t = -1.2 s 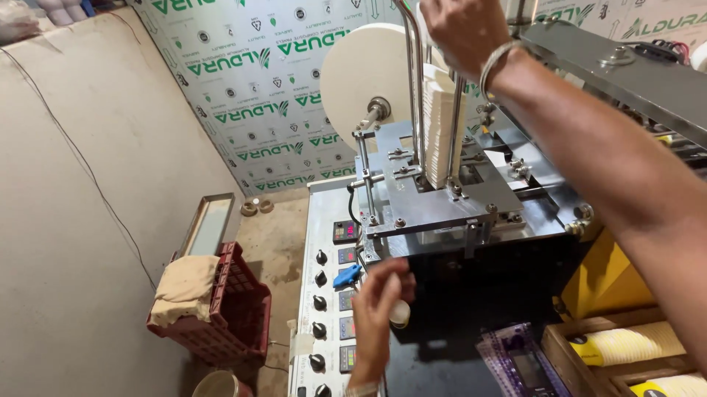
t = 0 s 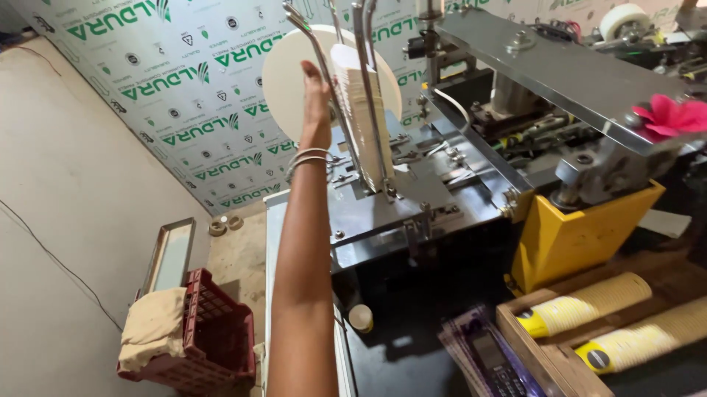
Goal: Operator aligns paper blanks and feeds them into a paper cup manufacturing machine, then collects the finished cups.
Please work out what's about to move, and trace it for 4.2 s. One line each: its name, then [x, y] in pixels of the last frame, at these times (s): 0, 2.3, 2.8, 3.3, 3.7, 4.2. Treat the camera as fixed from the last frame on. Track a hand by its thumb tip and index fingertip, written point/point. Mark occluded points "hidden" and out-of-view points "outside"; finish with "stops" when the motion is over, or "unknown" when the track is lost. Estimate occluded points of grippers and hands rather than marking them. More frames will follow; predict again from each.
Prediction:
long stack of yellow paper cups: hidden outside outside outside outside [675, 347]
right hand: [662, 302]/[662, 276] outside outside outside [669, 366]/[662, 362] outside

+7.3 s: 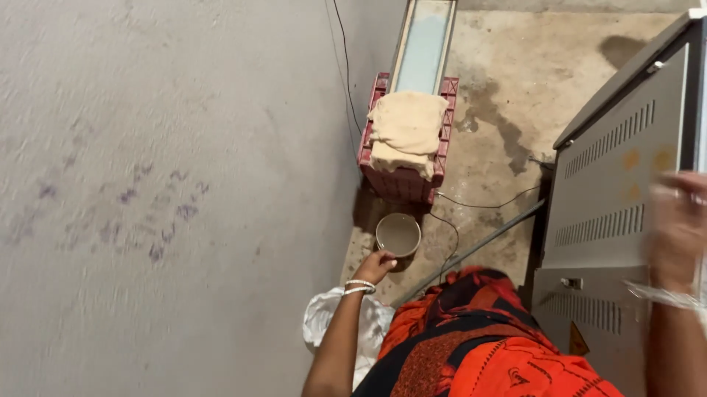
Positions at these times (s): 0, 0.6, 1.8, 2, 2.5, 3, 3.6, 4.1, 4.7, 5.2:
beige cloth: [407, 132] [407, 132] [400, 163] [400, 166] [397, 173] [395, 175] [398, 157] [405, 143] hidden hidden
thick stack of white paper blanks: hidden hidden [406, 161] [406, 154] [404, 155] [402, 150] [401, 149] [438, 103] [444, 183] [445, 222]
left hand: [395, 263]/[392, 257] [418, 209]/[421, 213] [394, 197]/[392, 199] [392, 202]/[392, 202] [385, 212]/[387, 212] [383, 213]/[385, 217] [393, 195]/[390, 200] [421, 157]/[409, 160] [404, 160]/[390, 156] [444, 199]/[414, 197]

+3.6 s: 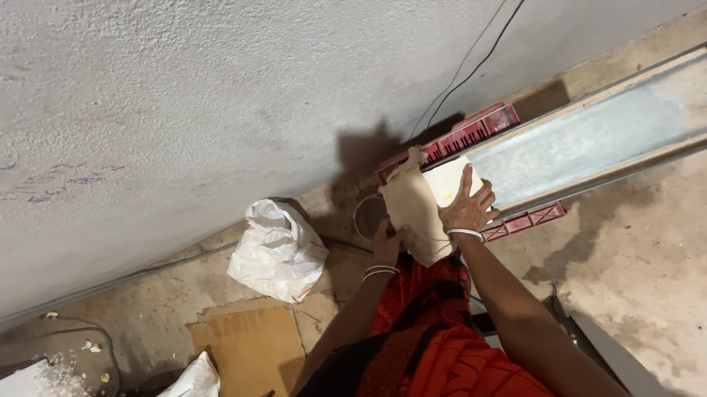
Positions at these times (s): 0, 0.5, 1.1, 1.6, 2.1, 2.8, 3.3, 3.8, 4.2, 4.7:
beige cloth: [414, 210] [425, 205] outside stops
thick stack of white paper blanks: [451, 183] [536, 161] [430, 282] [422, 299] [354, 340] outside outside outside outside outside
left hand: [405, 225]/[400, 226] [461, 210]/[451, 201] [408, 225]/[415, 197] [399, 309]/[400, 261] [349, 378]/[340, 330] outside outside outside outside outside
right hand: [437, 205]/[472, 163] [504, 186]/[570, 143] [438, 288]/[404, 245] [448, 310]/[433, 306] unknown

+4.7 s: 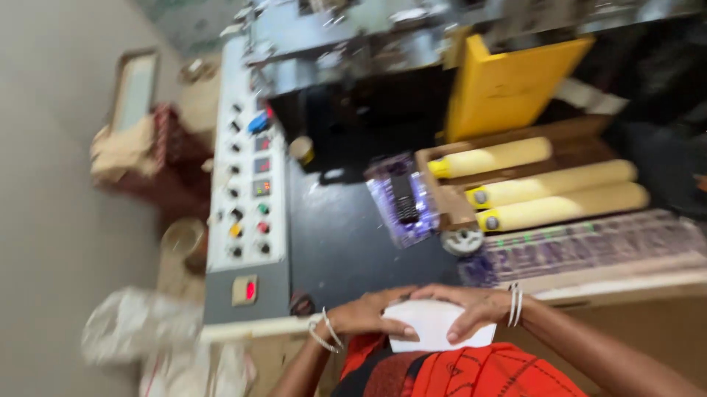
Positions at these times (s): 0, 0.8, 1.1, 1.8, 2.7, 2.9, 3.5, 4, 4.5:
thick stack of white paper blanks: [436, 325] [373, 259] [360, 260] [362, 266] [366, 222] [366, 220] [366, 220] stops
left hand: [408, 334]/[411, 288] [358, 288]/[362, 221] [341, 294]/[339, 233] [341, 296]/[341, 230] [334, 222]/[332, 224] [323, 208]/[317, 217] [339, 240]/[333, 204] [339, 227]/[341, 199] [387, 329]/[385, 297]
right hand: [454, 343]/[413, 297] [384, 293]/[377, 231] [380, 291]/[355, 233] [369, 295]/[367, 232] [379, 208]/[385, 206] [394, 191]/[388, 195] [382, 231]/[381, 197] [372, 227]/[372, 196] [422, 322]/[417, 286]

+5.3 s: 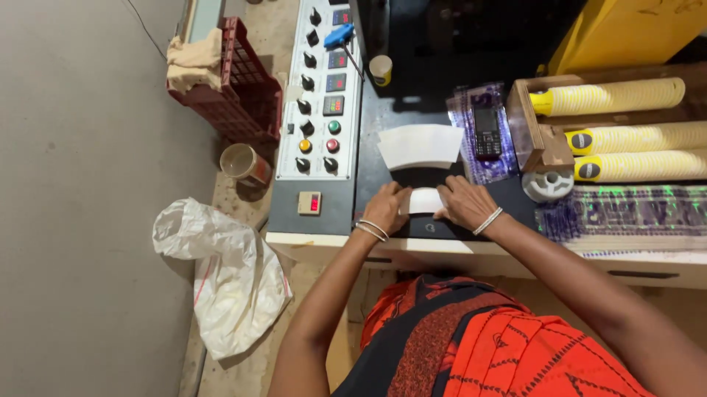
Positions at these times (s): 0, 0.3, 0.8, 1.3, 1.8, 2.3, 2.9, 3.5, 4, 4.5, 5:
thick stack of white paper blanks: [421, 147] [423, 146] [420, 149] [419, 143] [419, 143] [419, 143] [419, 143] [419, 143] [409, 139] [414, 139] [416, 137]
thin bunch of white paper blanks: hidden hidden hidden [435, 161] [427, 143] [446, 246] [436, 224] [422, 203] stops
left hand: [406, 214]/[411, 191] [405, 185]/[399, 140] [396, 163]/[398, 127] [404, 174]/[412, 150] [404, 166]/[405, 131] [426, 255]/[429, 231] [414, 225]/[418, 220] [405, 176]/[406, 129] [377, 143]/[357, 139] [396, 163]/[400, 130] [419, 247]/[423, 207]
right hand: [440, 218]/[447, 195] [438, 182]/[436, 138] [435, 161]/[439, 126] [442, 185]/[448, 149] [439, 165]/[444, 130] [459, 264]/[459, 227] [453, 226]/[457, 225] [434, 173]/[435, 124] [430, 154]/[468, 128] [432, 160]/[438, 125] [456, 243]/[460, 204]

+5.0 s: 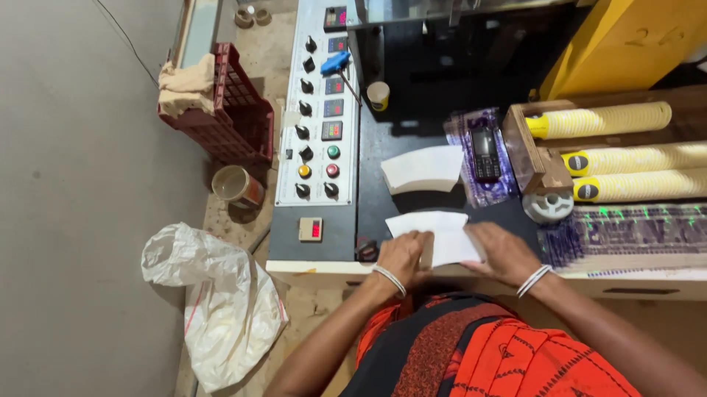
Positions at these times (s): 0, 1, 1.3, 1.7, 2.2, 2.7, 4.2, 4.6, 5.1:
thin bunch of white paper blanks: [451, 247] [425, 211] [416, 208] [416, 208] [416, 208] hidden hidden hidden hidden
thin bunch of white paper blanks: hidden hidden hidden hidden [453, 227] [452, 257] hidden [422, 203] [422, 203]
thin bunch of white paper blanks: hidden hidden hidden hidden hidden hidden [457, 205] [453, 244] [440, 233]
left hand: [425, 267]/[428, 226] [403, 217]/[407, 203] [417, 209]/[410, 170] [394, 177]/[401, 141] [425, 243]/[427, 210] [431, 265]/[432, 246] [423, 216]/[432, 183] [433, 249]/[435, 229] [416, 231]/[420, 230]
right hand: [462, 261]/[464, 220] [439, 226]/[447, 203] [434, 205]/[439, 159] [435, 174]/[437, 136] [463, 241]/[464, 206] [467, 270]/[464, 239] [462, 221]/[468, 182] [465, 264]/[463, 224] [457, 235]/[462, 233]

